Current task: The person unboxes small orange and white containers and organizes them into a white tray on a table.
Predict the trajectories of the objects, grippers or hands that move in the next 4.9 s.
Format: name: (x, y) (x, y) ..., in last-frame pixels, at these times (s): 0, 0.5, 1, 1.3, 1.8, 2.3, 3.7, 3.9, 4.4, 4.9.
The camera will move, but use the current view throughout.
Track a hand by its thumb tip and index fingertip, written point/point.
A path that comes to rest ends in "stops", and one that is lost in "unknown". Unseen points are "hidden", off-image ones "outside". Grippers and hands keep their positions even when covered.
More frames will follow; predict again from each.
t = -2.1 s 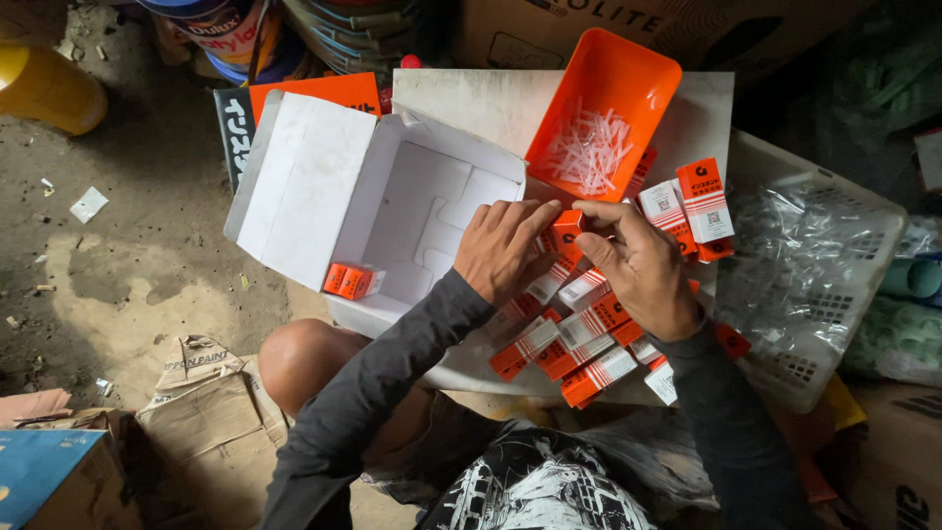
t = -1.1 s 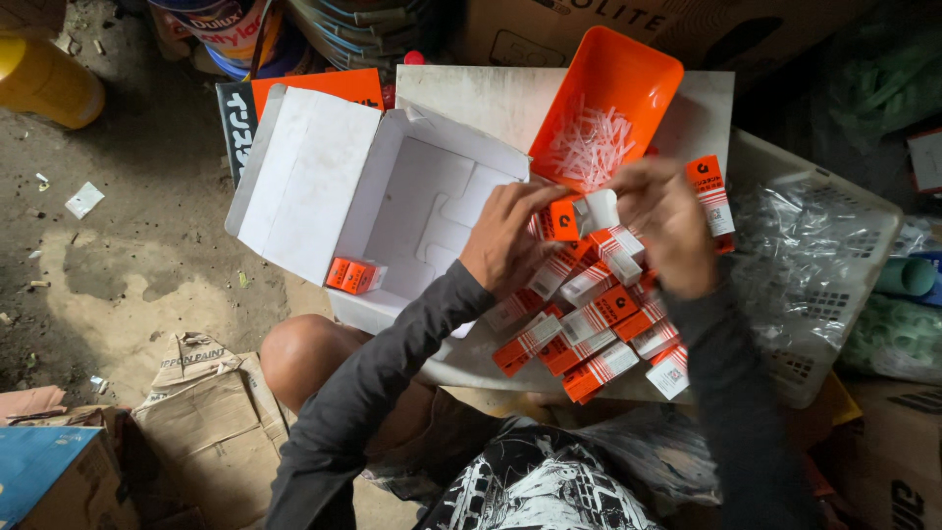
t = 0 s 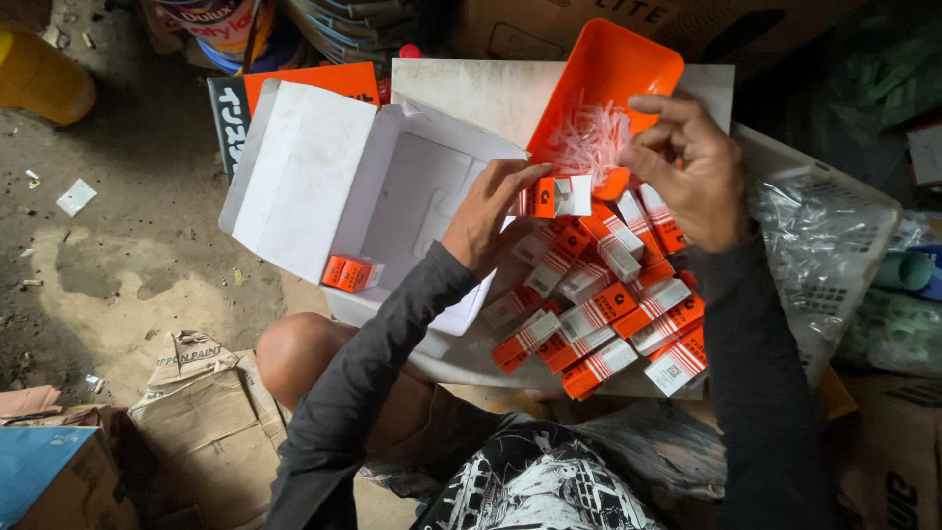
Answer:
small orange and white box: (551, 197) (554, 209) (555, 212) (558, 225) (561, 221) (558, 219) (532, 207) (466, 230) (370, 283) (375, 281)
left hand: (546, 226)/(548, 165) (557, 237)/(556, 176) (559, 241)/(560, 183) (569, 255)/(570, 194) (571, 251)/(568, 190) (566, 244)/(558, 184) (520, 239)/(526, 170) (418, 172)/(419, 126) (316, 134)/(308, 114) (351, 134)/(345, 119)
right hand: (617, 151)/(632, 109) (601, 174)/(613, 129) (577, 193)/(584, 169) (574, 215)/(575, 203) (600, 242)/(617, 204) (578, 225)/(590, 214) (537, 230)/(559, 175) (468, 243)/(483, 204) (380, 303)/(361, 251) (405, 288)/(380, 264)

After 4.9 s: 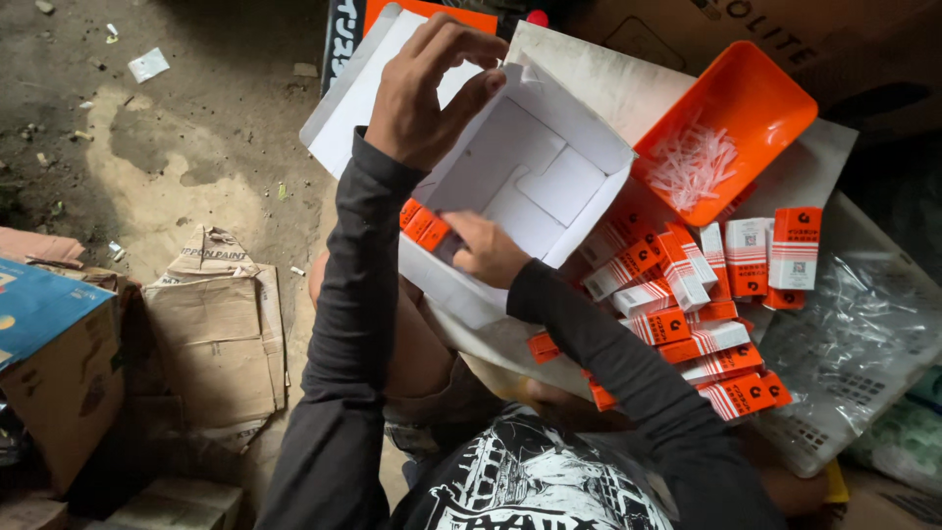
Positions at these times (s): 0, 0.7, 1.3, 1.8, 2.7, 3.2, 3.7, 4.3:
small orange and white box: hidden hidden hidden (677, 258) (664, 247) (662, 243) (671, 243) (672, 251)
left hand: (504, 74)/(502, 56) (622, 216)/(613, 203) (664, 256)/(689, 207) (675, 288)/(682, 230) (674, 275)/(685, 235) (669, 266)/(692, 214) (660, 270)/(677, 241) (657, 277)/(664, 256)
right hand: (461, 249)/(442, 218) (679, 279)/(701, 246) (706, 305)/(724, 272) (690, 280)/(701, 252) (678, 252)/(672, 232) (696, 252)/(693, 223) (717, 254)/(729, 227) (695, 175)/(699, 162)

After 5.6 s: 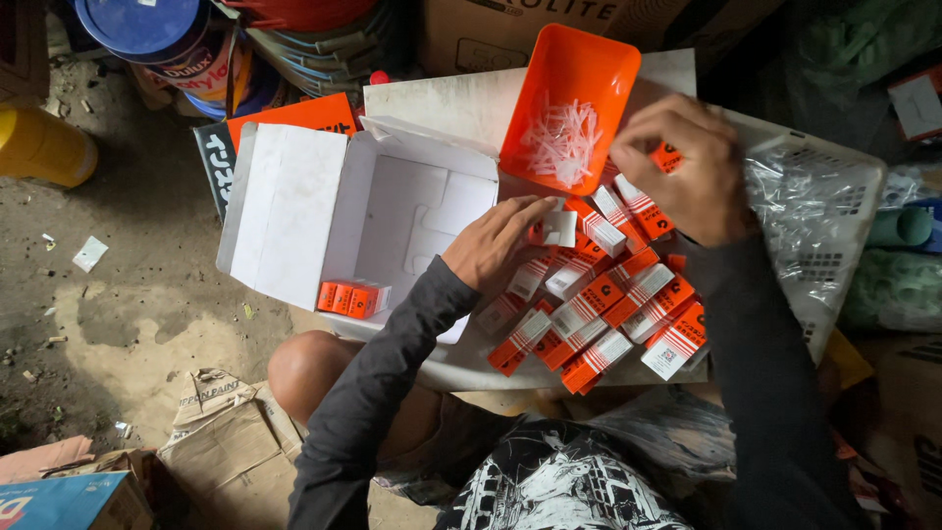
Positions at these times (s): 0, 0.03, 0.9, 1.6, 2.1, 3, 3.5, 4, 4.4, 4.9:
small orange and white box: (548, 228) (547, 229) (546, 228) (544, 230) (535, 225) (538, 229) (547, 222) (549, 232) (549, 220) (461, 183)
left hand: (544, 245)/(552, 200) (547, 247)/(552, 199) (551, 248)/(552, 199) (553, 254)/(552, 206) (557, 251)/(543, 185) (559, 253)/(548, 195) (546, 242)/(548, 212) (551, 248)/(543, 215) (540, 239)/(543, 225) (482, 196)/(458, 185)
right hand: (616, 141)/(623, 153) (623, 148)/(630, 159) (586, 207)/(591, 205) (575, 209)/(576, 209) (564, 226)/(572, 195) (549, 230)/(549, 212) (565, 215)/(571, 192) (560, 223)/(565, 218) (553, 236)/(554, 226) (471, 209)/(482, 151)

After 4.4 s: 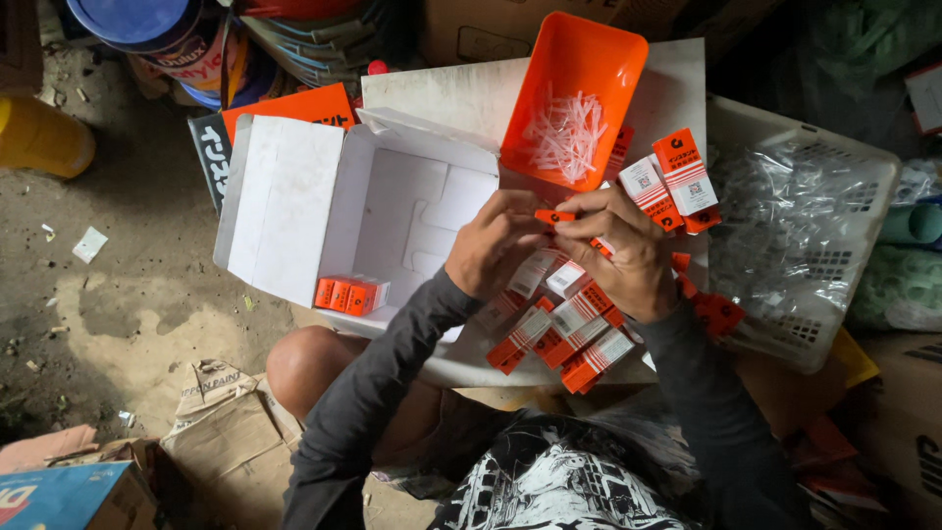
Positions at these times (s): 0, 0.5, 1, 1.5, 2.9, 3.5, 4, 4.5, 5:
small orange and white box: (553, 222) (470, 179) (400, 290) (381, 302) stops
small orange and white box: (684, 171) (684, 171) (684, 171) (684, 171) (662, 183) (611, 228) (583, 243) (556, 258) (578, 273)
small orange and white box: hidden hidden hidden hidden hidden hidden (661, 385) (661, 385) (659, 362)
left hand: (543, 239)/(547, 225) (484, 194)/(460, 182) (372, 209)/(360, 196) (354, 205)/(336, 196) (575, 238)/(573, 195) (570, 235)/(551, 190) (549, 224)/(527, 181) (582, 270)/(569, 227) (590, 298)/(582, 249)
right hand: (557, 237)/(558, 226) (473, 207)/(485, 148) (410, 305)/(391, 271) (416, 297)/(379, 277) (649, 217)/(687, 180) (588, 241)/(599, 199) (619, 256)/(631, 231) (630, 445)/(626, 425) (619, 416)/(619, 380)

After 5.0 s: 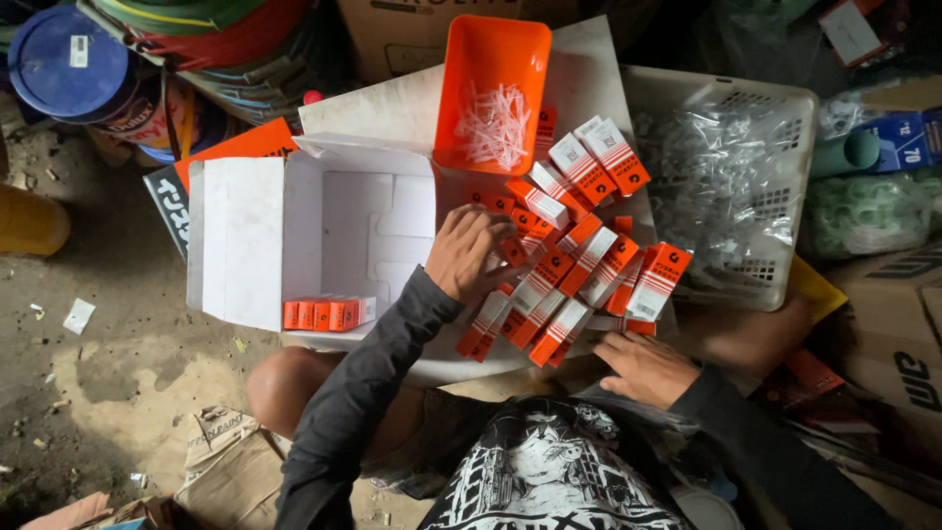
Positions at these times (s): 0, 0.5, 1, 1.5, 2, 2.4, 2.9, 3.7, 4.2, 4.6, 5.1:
small orange and white box: (512, 250) (513, 259) (506, 259) (499, 246) (488, 245) (496, 246) (500, 240) (481, 221) (478, 228) (476, 227) (480, 236)
small orange and white box: (624, 325) (616, 325) (605, 325) (590, 324) stops
left hand: (528, 272)/(513, 228) (533, 276)/(511, 240) (523, 279)/(509, 238) (516, 259)/(506, 219) (507, 259)/(513, 223) (506, 257)/(511, 229) (503, 246)/(506, 231) (473, 239)/(480, 233) (465, 242)/(472, 218) (446, 227)/(472, 194) (457, 236)/(481, 201)
right hand: (599, 386)/(596, 352) (561, 327)/(564, 292) (505, 268)/(519, 249) (515, 252)/(517, 245) (511, 258)/(505, 237) (513, 267)/(531, 248) (515, 255)/(516, 234) (507, 141)/(508, 134) (515, 91)/(520, 97) (511, 112)/(523, 119) (481, 204)/(488, 207)

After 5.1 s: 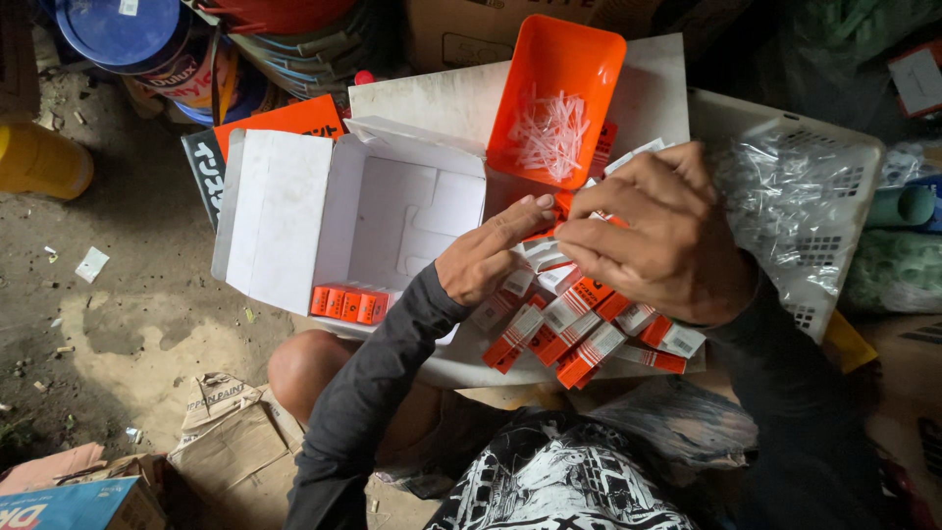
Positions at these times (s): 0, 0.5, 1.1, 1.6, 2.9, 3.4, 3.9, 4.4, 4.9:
small orange and white box: (542, 250) (544, 249) (546, 237) (541, 234) (541, 269) (537, 268) (538, 254) (527, 244) (512, 226)
left hand: (512, 244)/(543, 212) (515, 248)/(543, 214) (540, 256)/(524, 251) (547, 247)/(549, 197) (548, 286)/(567, 244) (554, 297)/(564, 252) (557, 287)/(552, 223) (541, 270)/(535, 207) (503, 263)/(496, 182)
right hand: (558, 222)/(567, 226) (561, 220)/(570, 226) (577, 254)/(574, 238) (551, 241)/(560, 219) (565, 281)/(557, 256) (568, 279)/(555, 269) (555, 265)/(572, 238) (538, 269)/(547, 242) (525, 246)/(541, 188)

